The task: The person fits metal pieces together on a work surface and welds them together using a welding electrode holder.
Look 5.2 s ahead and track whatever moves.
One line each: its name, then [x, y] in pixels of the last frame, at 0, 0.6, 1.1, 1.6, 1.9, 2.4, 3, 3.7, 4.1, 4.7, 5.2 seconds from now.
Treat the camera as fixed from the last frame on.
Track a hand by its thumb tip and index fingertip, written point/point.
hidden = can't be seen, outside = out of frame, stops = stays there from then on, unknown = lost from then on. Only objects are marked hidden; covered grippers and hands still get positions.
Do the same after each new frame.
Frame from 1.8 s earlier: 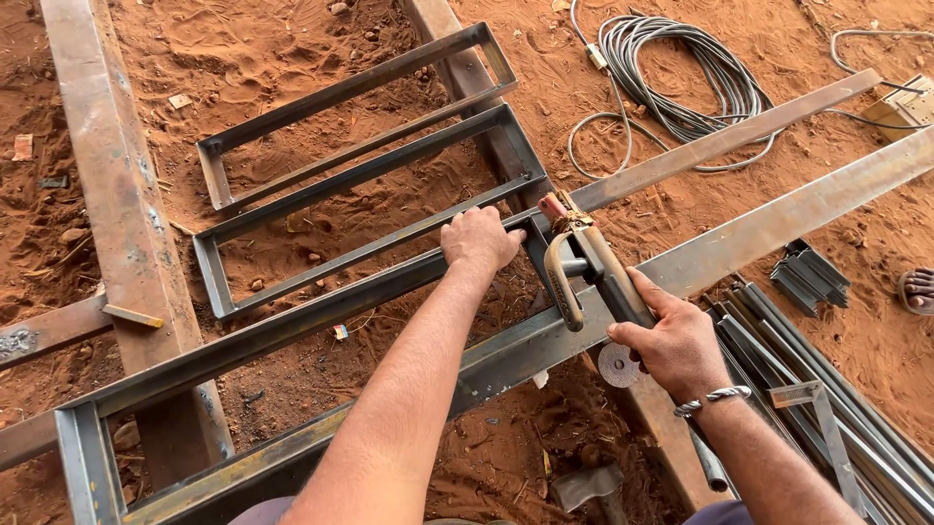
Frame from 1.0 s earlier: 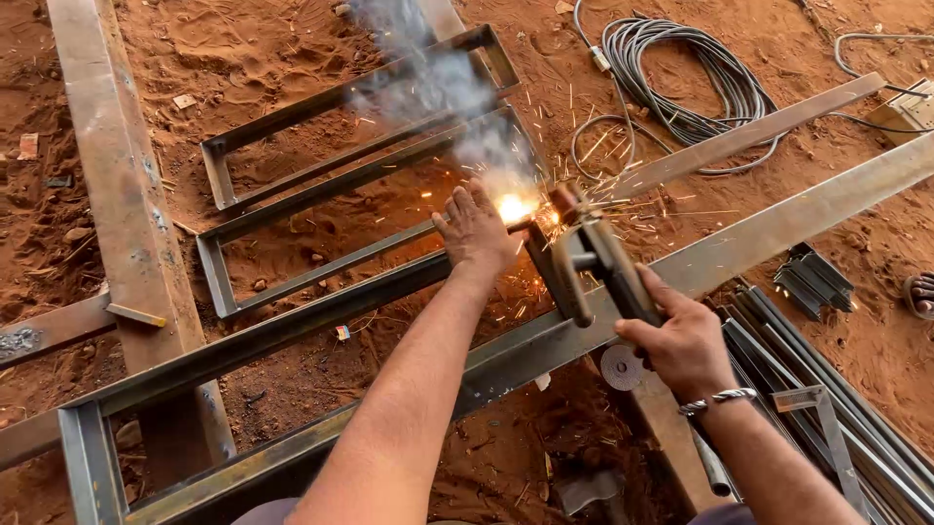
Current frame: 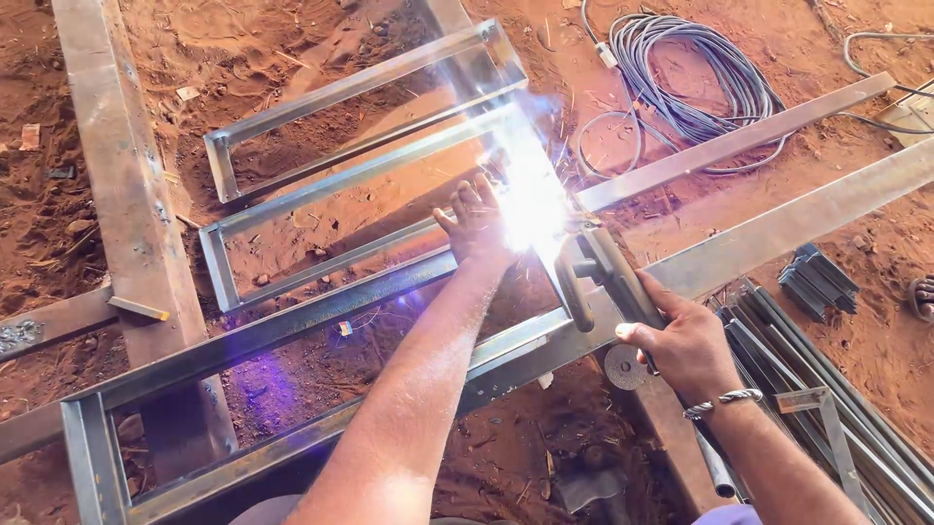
welding electrode holder: [604, 267] [610, 260] [611, 236] [623, 203] [331, 324] [244, 439] [310, 376] [322, 381] [310, 396] stops
left hand: [513, 225]/[474, 174] [534, 230]/[475, 168] [528, 227]/[481, 161] [272, 291]/[270, 273] [76, 486]/[75, 470] [148, 479]/[128, 467] [18, 482]/[51, 442] [68, 396]/[82, 388] [82, 380]/[87, 386] [76, 386]/[83, 393] [71, 405]/[76, 422]
right hand: [623, 332]/[633, 273] [626, 326]/[645, 267] [630, 313]/[648, 254] [623, 267]/[613, 261] [412, 411]/[390, 353] [305, 507]/[297, 441] [356, 447]/[352, 387] [364, 451]/[363, 391] [351, 466]/[352, 404] stops

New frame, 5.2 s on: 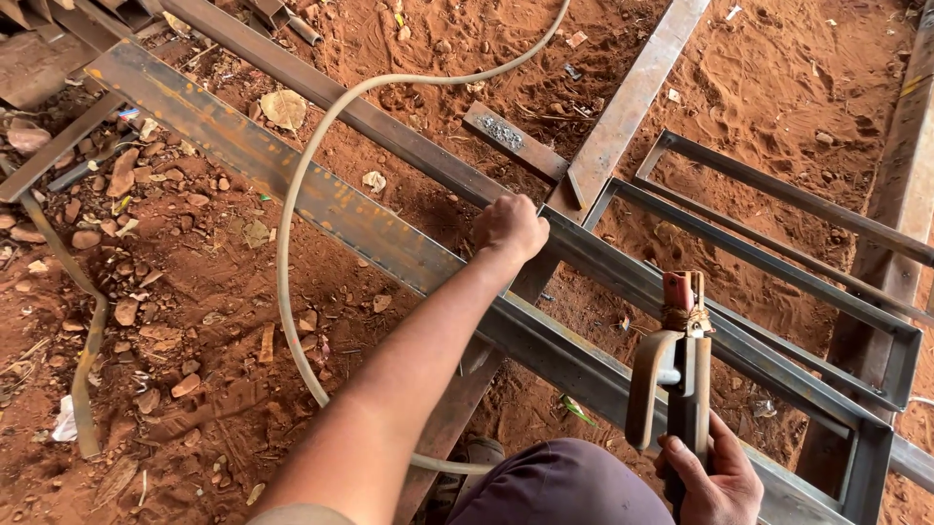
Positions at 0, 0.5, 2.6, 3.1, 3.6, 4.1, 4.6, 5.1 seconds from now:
welding electrode holder: [683, 375] [644, 371] hidden hidden [567, 361] [653, 290] [613, 295] [616, 299]
left hand: [532, 220]/[522, 230] [484, 299]/[484, 286] [526, 394]/[527, 370] [521, 392]/[530, 357] [529, 407]/[536, 368] [535, 253]/[514, 242] [520, 250]/[513, 254] [516, 245]/[512, 246]
right hand: [671, 441]/[698, 409] [647, 441]/[673, 398] unknown

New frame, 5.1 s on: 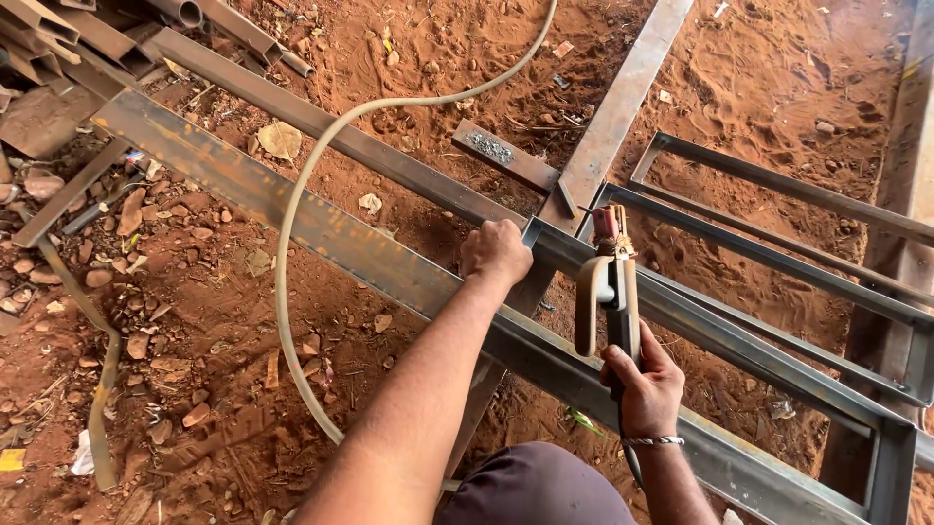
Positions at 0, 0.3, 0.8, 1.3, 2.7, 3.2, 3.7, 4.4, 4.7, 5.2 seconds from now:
welding electrode holder: [614, 292] [612, 293] [595, 290] [586, 287] [586, 291] [582, 290] [601, 304] [570, 298] [564, 304] [558, 307]
left hand: [514, 246]/[510, 247] [517, 250]/[522, 228] [516, 250]/[518, 249] [520, 256]/[509, 254] [524, 258]/[507, 248] [519, 256]/[503, 252] [517, 254]/[505, 243] outside outside outside
right hand: [613, 349]/[630, 315] [610, 350]/[629, 316] [603, 345]/[617, 311] [597, 337]/[608, 309] [600, 337]/[604, 309] [592, 337]/[598, 309] [600, 359]/[605, 329] [564, 344]/[571, 322] [557, 346]/[563, 326] [551, 350]/[561, 328]

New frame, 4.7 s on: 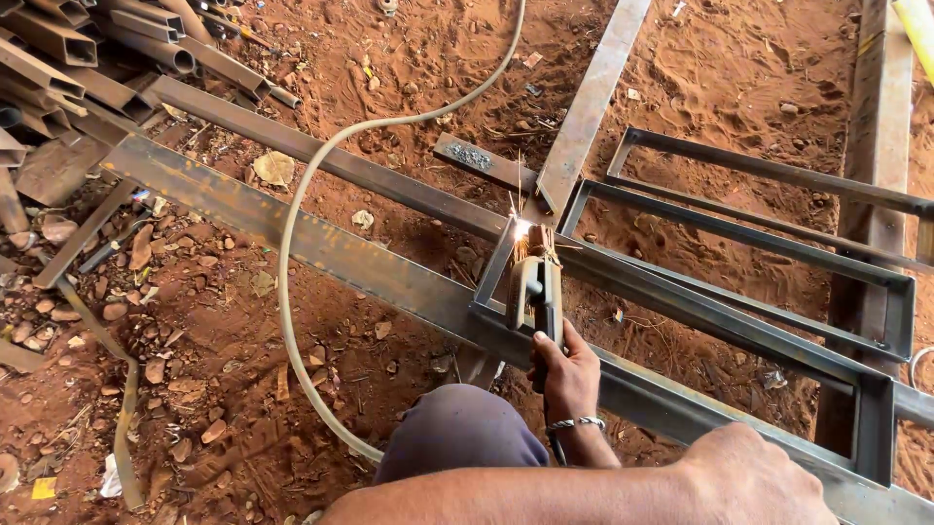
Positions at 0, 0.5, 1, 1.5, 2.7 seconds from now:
welding electrode holder: [543, 295] [537, 298] [558, 304] [539, 348] [531, 347]
right hand: [539, 336]/[544, 316] [533, 340]/[542, 319] [560, 358]/[574, 326] [565, 402]/[570, 369] [551, 397]/[559, 366]

